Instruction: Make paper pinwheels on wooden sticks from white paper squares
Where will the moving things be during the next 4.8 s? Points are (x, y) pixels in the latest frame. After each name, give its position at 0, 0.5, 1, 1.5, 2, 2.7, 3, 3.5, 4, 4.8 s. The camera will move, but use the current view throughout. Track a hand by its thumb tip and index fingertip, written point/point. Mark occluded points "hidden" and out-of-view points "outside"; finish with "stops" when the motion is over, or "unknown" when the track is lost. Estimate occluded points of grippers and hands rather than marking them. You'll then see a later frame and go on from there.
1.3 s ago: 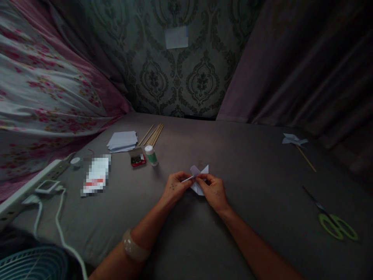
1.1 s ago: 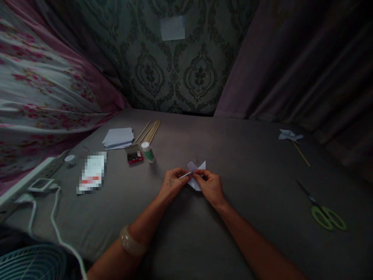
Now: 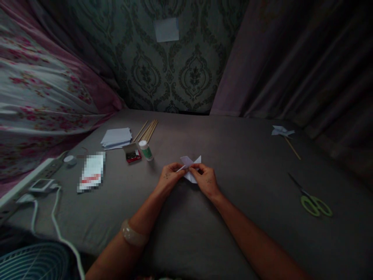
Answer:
right hand: (189, 168)/(189, 167) (191, 167)/(195, 159) (191, 168)/(193, 166) (192, 170)/(191, 169) stops

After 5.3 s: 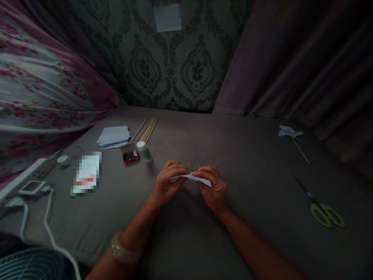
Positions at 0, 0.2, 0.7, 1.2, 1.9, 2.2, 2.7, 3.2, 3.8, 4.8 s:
white paper pinwheel head: (191, 177) (193, 176) (192, 177) (191, 178) (202, 163) (201, 163) (200, 165) stops
left hand: (189, 176)/(191, 176) (190, 176)/(191, 176) (190, 177)/(191, 177) (188, 178)/(190, 175) (179, 170)/(179, 169) (138, 150)/(142, 152) (120, 135)/(122, 134) (133, 135)/(138, 134) (147, 134)/(149, 133) (143, 128)/(143, 130)
right hand: (195, 177)/(192, 176) (195, 176)/(193, 172) (196, 177)/(193, 175) (196, 179)/(191, 177) (201, 167)/(202, 165) (201, 167)/(203, 164) (201, 167)/(200, 165) stops

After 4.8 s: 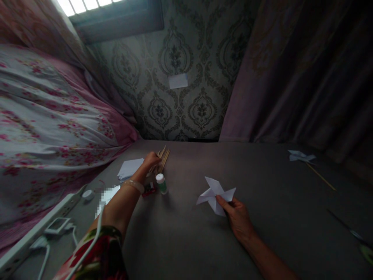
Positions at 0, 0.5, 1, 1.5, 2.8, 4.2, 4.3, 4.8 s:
white paper pinwheel head: (216, 196) (215, 196) (215, 197) (229, 182) (249, 186) stops
wooden stick: (157, 160) (148, 145) (163, 155) (191, 180) (224, 204) stops
left hand: (160, 159)/(159, 161) (151, 150)/(151, 150) (164, 159)/(165, 160) (194, 186)/(193, 187) (223, 215)/(222, 217) (223, 215)/(224, 218) stops
right hand: (217, 196)/(216, 197) (218, 198)/(216, 197) (217, 198)/(216, 196) (231, 187)/(230, 184) (241, 178)/(242, 184) (243, 179)/(243, 184) stops

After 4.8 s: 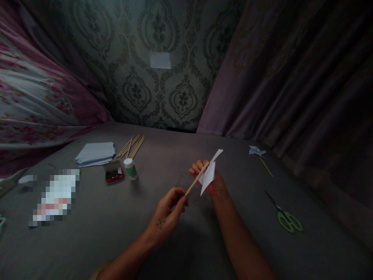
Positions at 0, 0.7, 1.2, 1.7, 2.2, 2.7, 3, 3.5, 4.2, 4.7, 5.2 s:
white paper pinwheel head: (209, 171) (208, 168) (198, 159) (191, 166) (190, 168) (205, 166) (212, 174) (216, 175) (217, 175) (226, 179) (227, 179)
wooden stick: (191, 188) (189, 187) (185, 184) (183, 194) (182, 195) (186, 186) (193, 187) (195, 187) (194, 190) (198, 192) (199, 196)
left hand: (187, 197)/(188, 200) (184, 198)/(185, 202) (184, 193)/(182, 198) (187, 195)/(183, 197) (187, 196)/(183, 198) (184, 195)/(183, 197) (185, 197)/(185, 199) (184, 199)/(185, 201) (186, 200)/(186, 204) (186, 202)/(188, 204) (189, 204)/(190, 209)
right hand: (208, 165)/(206, 170) (207, 165)/(206, 168) (200, 161)/(199, 159) (191, 165)/(191, 166) (190, 168)/(191, 167) (201, 167)/(203, 167) (211, 169)/(210, 174) (215, 169)/(213, 177) (215, 170)/(214, 178) (223, 172)/(220, 181) (227, 171)/(222, 181)

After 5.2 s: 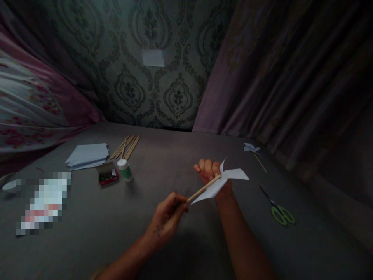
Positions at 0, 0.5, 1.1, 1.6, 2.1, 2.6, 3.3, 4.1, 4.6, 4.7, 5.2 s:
white paper pinwheel head: (222, 177) (223, 179) (196, 159) (186, 168) (188, 184) stops
wooden stick: (195, 195) (192, 191) (181, 186) (179, 199) (183, 214) stops
left hand: (185, 204)/(186, 208) (178, 201)/(181, 203) (180, 193)/(179, 198) (185, 196)/(181, 201) (176, 190)/(175, 194) (186, 190)/(181, 179) (187, 191)/(182, 180) (186, 189)/(182, 180) (187, 187)/(182, 180) (186, 187)/(182, 180) (184, 185)/(185, 182)
right hand: (221, 169)/(217, 180) (224, 171)/(217, 181) (201, 163)/(199, 162) (187, 168)/(190, 169) (201, 175)/(200, 172) (197, 181)/(191, 176) (197, 183)/(191, 178) (187, 192)/(189, 179) (189, 190)/(189, 178) stops

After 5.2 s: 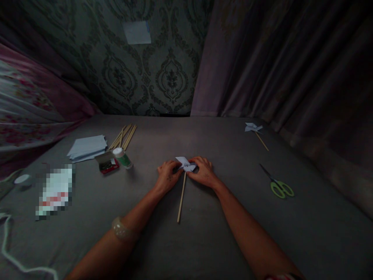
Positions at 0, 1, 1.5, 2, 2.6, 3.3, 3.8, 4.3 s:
left hand: (182, 169)/(183, 166) (181, 171)/(181, 164) (184, 170)/(182, 165) (184, 170)/(182, 165) (185, 169)/(181, 165) (182, 190)/(178, 192) (185, 197)/(181, 199) (181, 192)/(177, 198)
right hand: (188, 172)/(187, 162) (199, 166)/(195, 162) (194, 167)/(193, 165) (191, 165)/(191, 165) (190, 165)/(191, 165) (200, 155)/(197, 155) (200, 155)/(198, 156) (207, 152)/(203, 153)

